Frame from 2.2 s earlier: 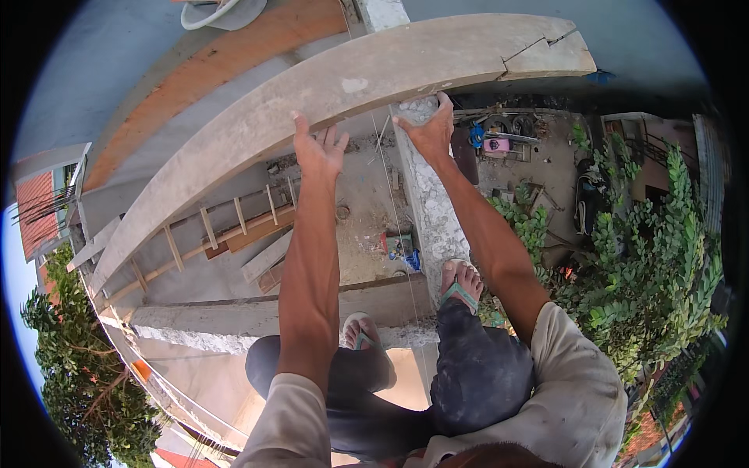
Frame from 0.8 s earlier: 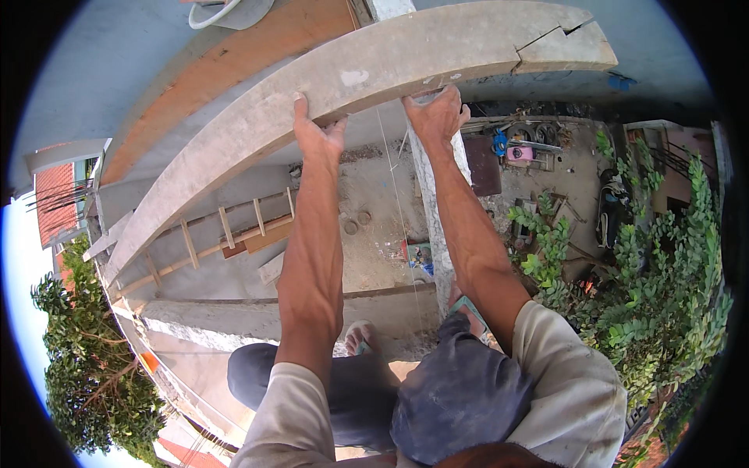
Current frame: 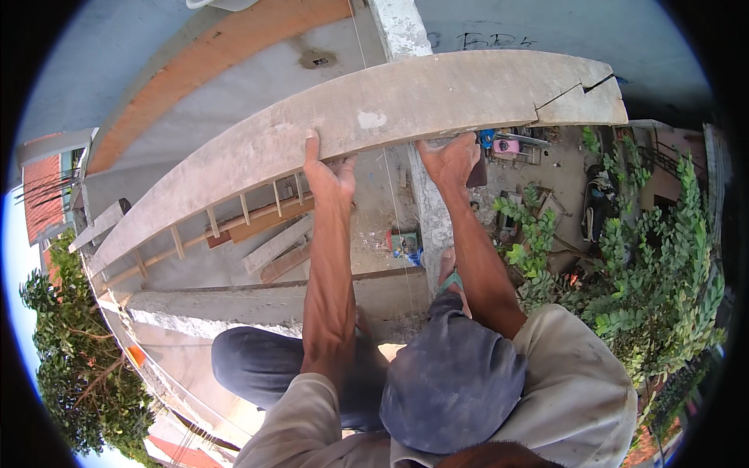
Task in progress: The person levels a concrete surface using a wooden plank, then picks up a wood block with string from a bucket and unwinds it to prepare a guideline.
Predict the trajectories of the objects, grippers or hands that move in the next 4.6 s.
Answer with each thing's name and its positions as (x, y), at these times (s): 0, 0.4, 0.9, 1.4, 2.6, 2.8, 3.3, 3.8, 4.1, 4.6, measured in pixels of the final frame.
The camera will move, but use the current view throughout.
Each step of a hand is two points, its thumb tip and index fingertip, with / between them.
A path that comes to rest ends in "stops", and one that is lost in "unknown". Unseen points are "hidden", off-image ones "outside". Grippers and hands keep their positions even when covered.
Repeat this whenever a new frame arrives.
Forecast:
long pale wooden plank: (314, 122) (320, 137) (317, 128) (323, 130) (297, 141) (308, 145) (327, 138) (319, 147) (317, 147) (327, 156)
left hand: (312, 131)/(315, 132) (319, 147)/(319, 141) (313, 139)/(316, 136) (317, 140)/(321, 138) (328, 135)/(333, 134) (336, 144)/(344, 145) (315, 150)/(322, 144) (311, 153)/(321, 146) (307, 156)/(319, 146) (315, 168)/(322, 157)
right hand: (416, 138)/(455, 134) (474, 134)/(488, 119) (378, 66)/(417, 73) (384, 66)/(425, 76) (519, 134)/(483, 78) (526, 136)/(483, 81) (497, 180)/(500, 166) (481, 83)/(449, 74) (491, 101)/(464, 88) (531, 137)/(507, 115)

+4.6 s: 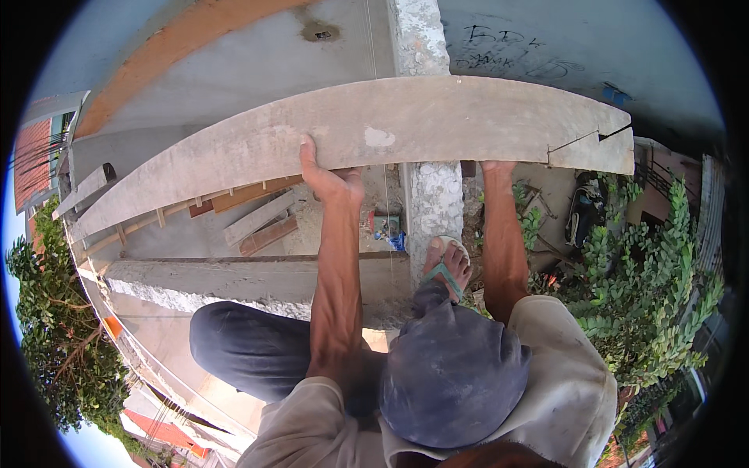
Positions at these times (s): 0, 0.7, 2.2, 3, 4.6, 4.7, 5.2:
long pale wooden plank: (318, 126) (323, 128) (321, 152) (290, 160) (247, 183) (246, 183) (237, 182)
left hand: (305, 137)/(314, 127) (463, 177)/(407, 153) (471, 183)/(412, 166) (249, 152)/(237, 131) (250, 159)/(235, 147) stops
right hand: (531, 131)/(509, 105) (559, 132)/(548, 124) (560, 156)/(545, 144) (427, 125)/(437, 93) (410, 62)/(418, 60) outside outside

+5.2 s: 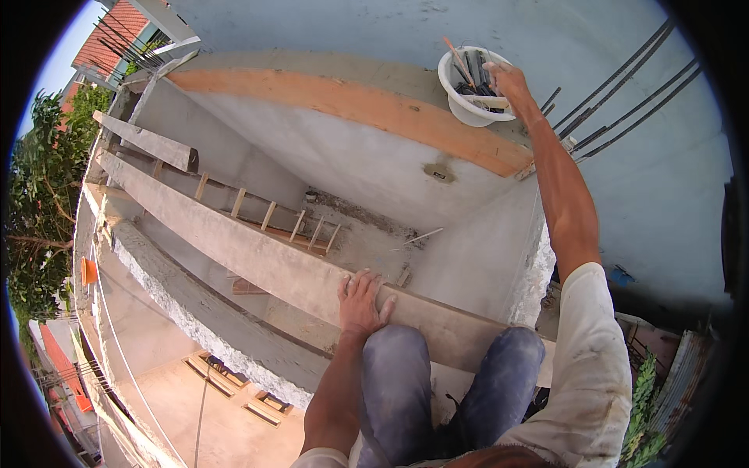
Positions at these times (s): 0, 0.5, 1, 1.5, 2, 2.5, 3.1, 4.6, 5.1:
long pale wooden plank: (363, 304) (365, 301) (361, 292) (358, 284) (352, 273) (344, 266) stops
white plastic tool bucket: (477, 87) (526, 177) (569, 285) (583, 349) (575, 369) (578, 371) (570, 363) (576, 366) (576, 366)
wood block wound with string: (486, 102) (486, 102) (486, 102) (486, 102) (486, 102) (486, 102) (546, 336) (464, 275) (421, 267)
left hand: (391, 300)/(381, 279) (384, 292)/(378, 272) (382, 285)/(376, 266) (374, 280)/(370, 261) (366, 273)/(363, 255) (475, 288)/(471, 265) (546, 351)/(539, 334) (533, 337)/(544, 319) (462, 295)/(484, 295)
right hand: (488, 67)/(485, 70) (594, 110)/(581, 105) (614, 281)/(607, 268) (624, 364)/(622, 350) (604, 399)/(603, 383) (599, 399)/(592, 381) (574, 384)/(576, 369) (591, 378)/(590, 361) (546, 341)/(544, 335)

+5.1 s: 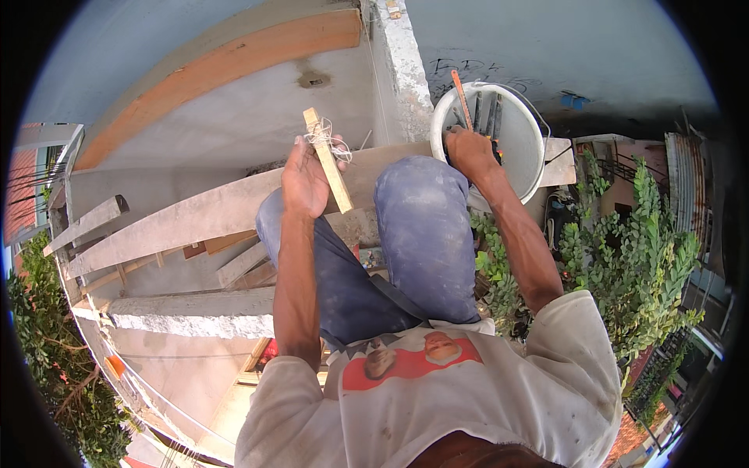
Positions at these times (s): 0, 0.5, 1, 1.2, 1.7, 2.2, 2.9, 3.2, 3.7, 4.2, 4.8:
wood block wound with string: (328, 159) (329, 155) (324, 167) (324, 175) (311, 195) (307, 199) (239, 230) (242, 233) (244, 209) (279, 139) (263, 201)
left hand: (296, 136)/(328, 127) (307, 155)/(328, 127) (296, 161)/(324, 130) (301, 174)/(324, 139) (297, 194)/(312, 164) (297, 201)/(307, 177) (210, 227)/(227, 204) (211, 230)/(222, 201) (220, 214)/(212, 185) (246, 224)/(255, 220) (148, 282)/(152, 278)
right hand: (455, 146)/(452, 143) (458, 138)/(460, 136) (459, 112)/(450, 119) (357, 123)/(358, 134) (326, 164)/(332, 160) (330, 119)/(329, 125) (388, 101)/(396, 101) (398, 83)/(403, 65) (279, 246)/(275, 214) (313, 167)/(313, 149) (325, 209)/(310, 176)

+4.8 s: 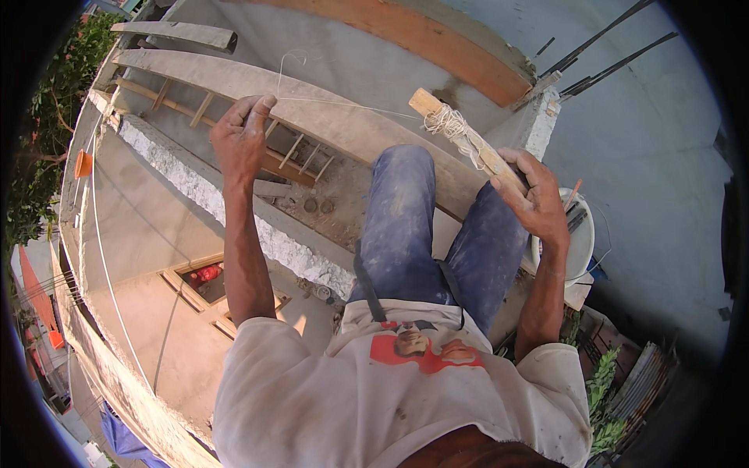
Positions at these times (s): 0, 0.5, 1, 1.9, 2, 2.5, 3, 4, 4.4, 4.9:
wood block wound with string: (466, 140) (477, 123) (450, 132) (412, 137) (412, 138) (408, 138) (406, 137) (408, 143) (401, 142) (399, 242)
left hand: (270, 95)/(268, 98) (309, 206)/(305, 221) (312, 176)/(302, 150) (383, 136)/(374, 126) (381, 132)/(374, 125) (362, 130)/(369, 126) (389, 165)/(383, 166) (279, 159)/(275, 170) (350, 209)/(340, 214) (249, 175)/(244, 179)
right hand: (497, 182)/(497, 157) (498, 157)/(484, 144) (478, 160)/(458, 153) (442, 163)/(424, 158) (439, 165)/(421, 162) (433, 165)/(416, 162) (432, 172)/(433, 146) (446, 172)/(442, 157) (438, 164)/(415, 168) (455, 239)/(435, 209)

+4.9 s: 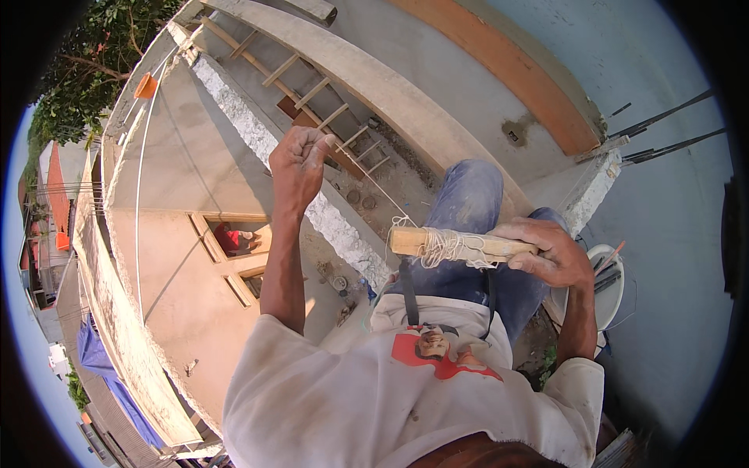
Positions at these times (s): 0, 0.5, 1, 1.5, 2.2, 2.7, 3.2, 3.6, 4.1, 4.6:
wood block wound with string: (461, 247) (459, 251) (469, 167) (487, 165) (493, 144) (482, 151) (475, 166) (485, 155) (448, 202) (493, 147)
left hand: (335, 140)/(329, 143) (319, 158)/(314, 165) (363, 152)/(362, 131) (389, 135)/(395, 139) (436, 175)/(440, 168) (459, 203)/(463, 195) (423, 156)/(425, 147) (432, 176)/(436, 170) (387, 113)/(387, 112) (411, 203)/(415, 174)
right hand: (512, 258)/(501, 226) (502, 247)/(495, 221) (513, 203)/(507, 173) (523, 197)/(517, 177) (520, 176)/(506, 167) (507, 183)/(497, 173) (512, 187)/(494, 196) (512, 180)/(493, 183) (488, 229)/(488, 201) (519, 192)/(524, 166)

